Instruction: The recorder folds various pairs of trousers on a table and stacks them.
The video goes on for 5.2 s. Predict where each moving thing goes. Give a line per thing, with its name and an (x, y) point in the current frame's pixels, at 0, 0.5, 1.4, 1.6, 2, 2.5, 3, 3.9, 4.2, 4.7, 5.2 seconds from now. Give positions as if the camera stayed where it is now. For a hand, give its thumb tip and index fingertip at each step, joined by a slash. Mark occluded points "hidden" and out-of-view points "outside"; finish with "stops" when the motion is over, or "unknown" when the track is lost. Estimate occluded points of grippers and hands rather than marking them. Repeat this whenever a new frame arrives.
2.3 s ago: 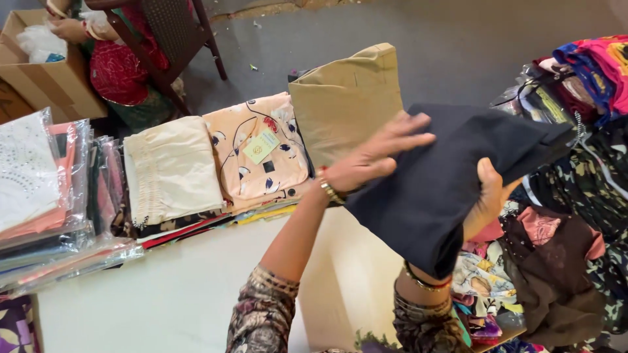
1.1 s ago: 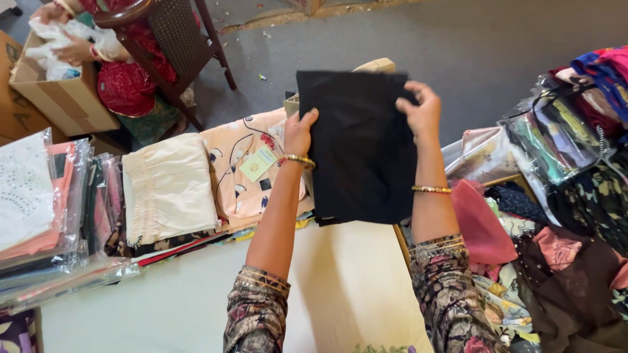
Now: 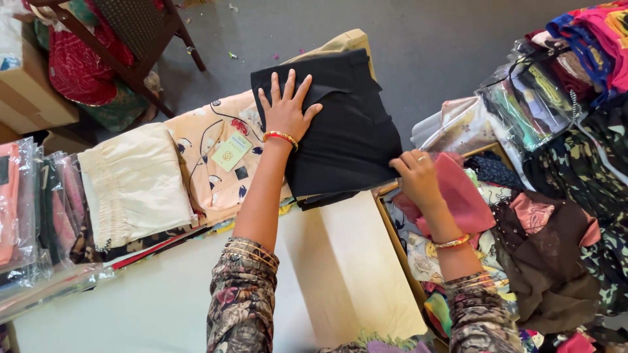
folded black trousers: (332, 127) (332, 127) (329, 118) (330, 121) (330, 123) (314, 117) stops
dark brown trousers: hidden hidden hidden hidden hidden hidden hidden outside outside (206, 341) (147, 305)
left hand: (322, 105)/(308, 75) (340, 92)/(334, 70) (334, 50)/(337, 36) (332, 53)/(334, 37) (324, 101)/(310, 73) (277, 157)/(260, 133) (221, 334)/(207, 311) outside outside outside outside
right hand: (402, 170)/(395, 165) (379, 168)/(378, 151) (371, 142)/(384, 119) (353, 157)/(357, 127) (336, 136)/(344, 102) (373, 152)/(389, 130) (294, 288)/(294, 260) (252, 322)/(234, 281) (247, 320)/(229, 279) (219, 301)/(226, 261) (325, 272)/(344, 250)

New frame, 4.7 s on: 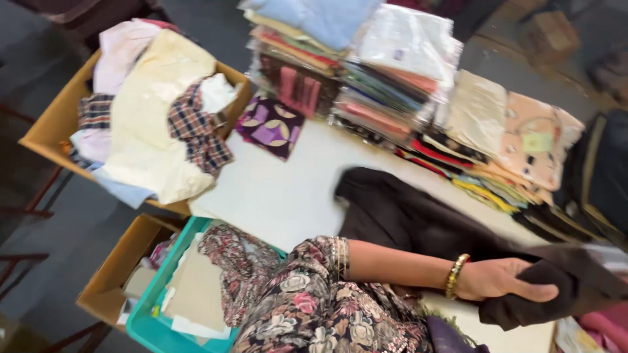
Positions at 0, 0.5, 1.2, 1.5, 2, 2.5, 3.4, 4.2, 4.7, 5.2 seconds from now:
dark brown trousers: (461, 240) (464, 184) (351, 190) (358, 185) (356, 185) (329, 178) (325, 180) (331, 179) (342, 150) (384, 213)
left hand: (543, 293)/(542, 302) (338, 124)/(339, 112) (300, 196)/(299, 189) (375, 226)/(386, 204) (375, 233)/(370, 222) (326, 214)/(330, 195) (302, 193)/(300, 186) (288, 171)/(285, 168) (336, 83)/(350, 80) (497, 173)/(505, 168)
right hand: (419, 223)/(440, 205) (565, 284)/(584, 285) (427, 217)/(451, 209) (394, 229)/(400, 223) (417, 269)/(417, 258) (408, 243)/(414, 225) (413, 219)/(404, 214) (394, 231)/(404, 226) (399, 265)/(415, 273) (434, 304)/(448, 300)

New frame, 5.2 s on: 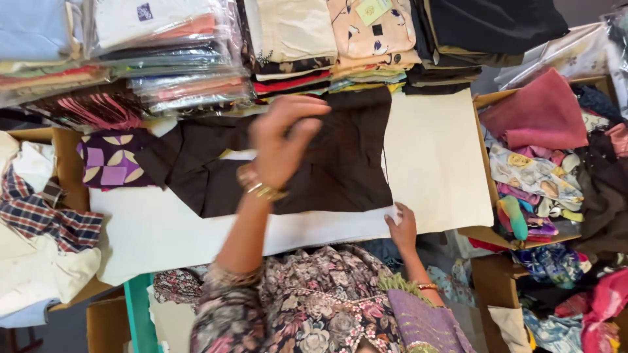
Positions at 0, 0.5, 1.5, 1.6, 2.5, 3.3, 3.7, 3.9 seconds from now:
dark brown trousers: (299, 167) (271, 154) (269, 149) (269, 151) (266, 155) (281, 188) (277, 192) (273, 194)
left hand: (316, 119)/(320, 108) (218, 167)/(215, 152) (138, 224)/(130, 216) (157, 201)/(143, 190) (198, 195)/(174, 183) (88, 244)/(98, 262) (273, 204)/(271, 204) (345, 213)/(338, 195)
right hand: (385, 216)/(395, 204) (367, 169)/(367, 159) (348, 188)/(345, 177) (347, 189)/(344, 179) (397, 204)/(391, 186) (434, 201)/(431, 194) (377, 195)/(379, 184) (380, 217)/(385, 207)

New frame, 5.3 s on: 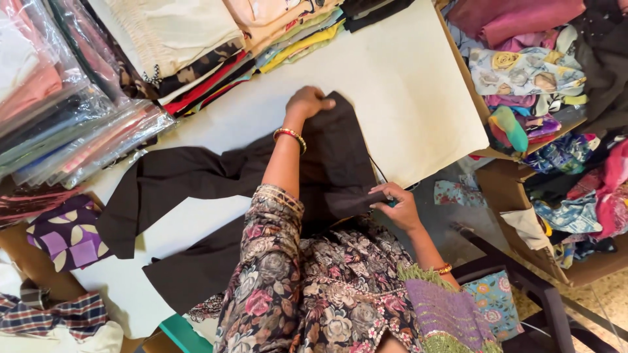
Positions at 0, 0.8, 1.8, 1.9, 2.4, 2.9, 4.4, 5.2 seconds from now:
dark brown trousers: (250, 186) (252, 183) (255, 182) (257, 181) (252, 184) (253, 208) (315, 169) (320, 173)
left hand: (331, 103)/(319, 97) (324, 108)/(317, 87) (328, 133)/(338, 114) (330, 128)/(351, 108) (340, 137)/(335, 122) (339, 167)/(337, 133) (218, 209)/(199, 195) (190, 214)/(159, 218)
right hand: (372, 206)/(384, 201) (370, 209)/(387, 202) (371, 198)/(381, 185) (371, 201)/(382, 190) (372, 196)/(379, 189) (341, 169)/(356, 159) (499, 110)/(496, 99) (508, 110)/(504, 95)

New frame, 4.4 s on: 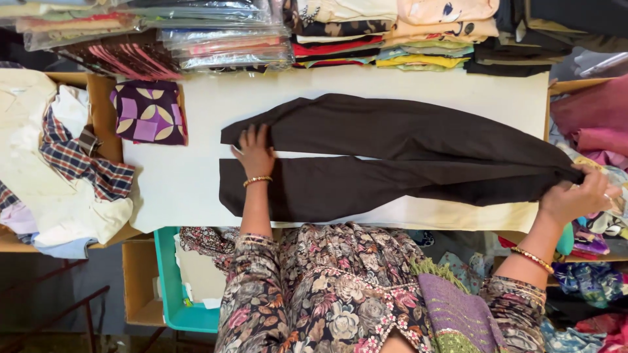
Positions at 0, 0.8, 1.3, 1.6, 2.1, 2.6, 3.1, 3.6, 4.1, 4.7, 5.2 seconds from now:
dark brown trousers: (383, 157) (384, 163) (379, 165) (380, 156) (391, 150) (386, 164) (390, 153) (370, 120) (356, 140) (358, 135) (358, 141)
left hand: (275, 149)/(269, 127) (244, 142)/(216, 131) (224, 146)/(226, 141) (234, 171)/(237, 157) (233, 156)/(232, 154) (247, 166)/(244, 159) (206, 134)/(206, 127) (163, 154)/(161, 147) (205, 173)/(199, 169) (214, 164)/(198, 158) (207, 169)/(201, 156)
right hand: (568, 186)/(571, 175) (574, 191)/(578, 176) (575, 185)/(578, 170) (567, 184)/(568, 170) (565, 167)/(559, 160) (551, 190)/(570, 172) (608, 166)/(611, 156) (563, 169)/(568, 162) (495, 170)/(515, 160) (503, 159)/(502, 170) (503, 159)/(509, 162)

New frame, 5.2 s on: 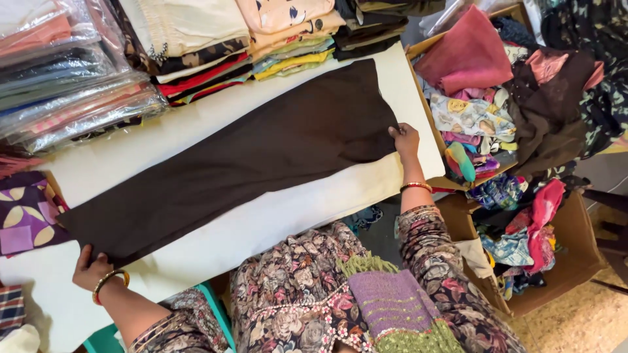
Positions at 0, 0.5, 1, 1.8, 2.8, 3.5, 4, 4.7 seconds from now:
dark brown trousers: (255, 159) (254, 159) (250, 152) (245, 148) (253, 151) (251, 149) (254, 149) (265, 142)
left hand: (103, 254)/(89, 243) (110, 253)/(81, 266) (105, 259)/(109, 266) (201, 190)/(196, 188) (206, 189)/(199, 184) (206, 188)/(199, 184) (209, 187)/(201, 189) (132, 241)/(115, 260)
right hand: (390, 125)/(396, 126) (384, 127)/(395, 125) (390, 116)/(395, 131) (388, 87)/(389, 80) (375, 94)/(386, 86) (373, 99)/(381, 101) (394, 126)/(401, 141) (400, 131)/(399, 131)

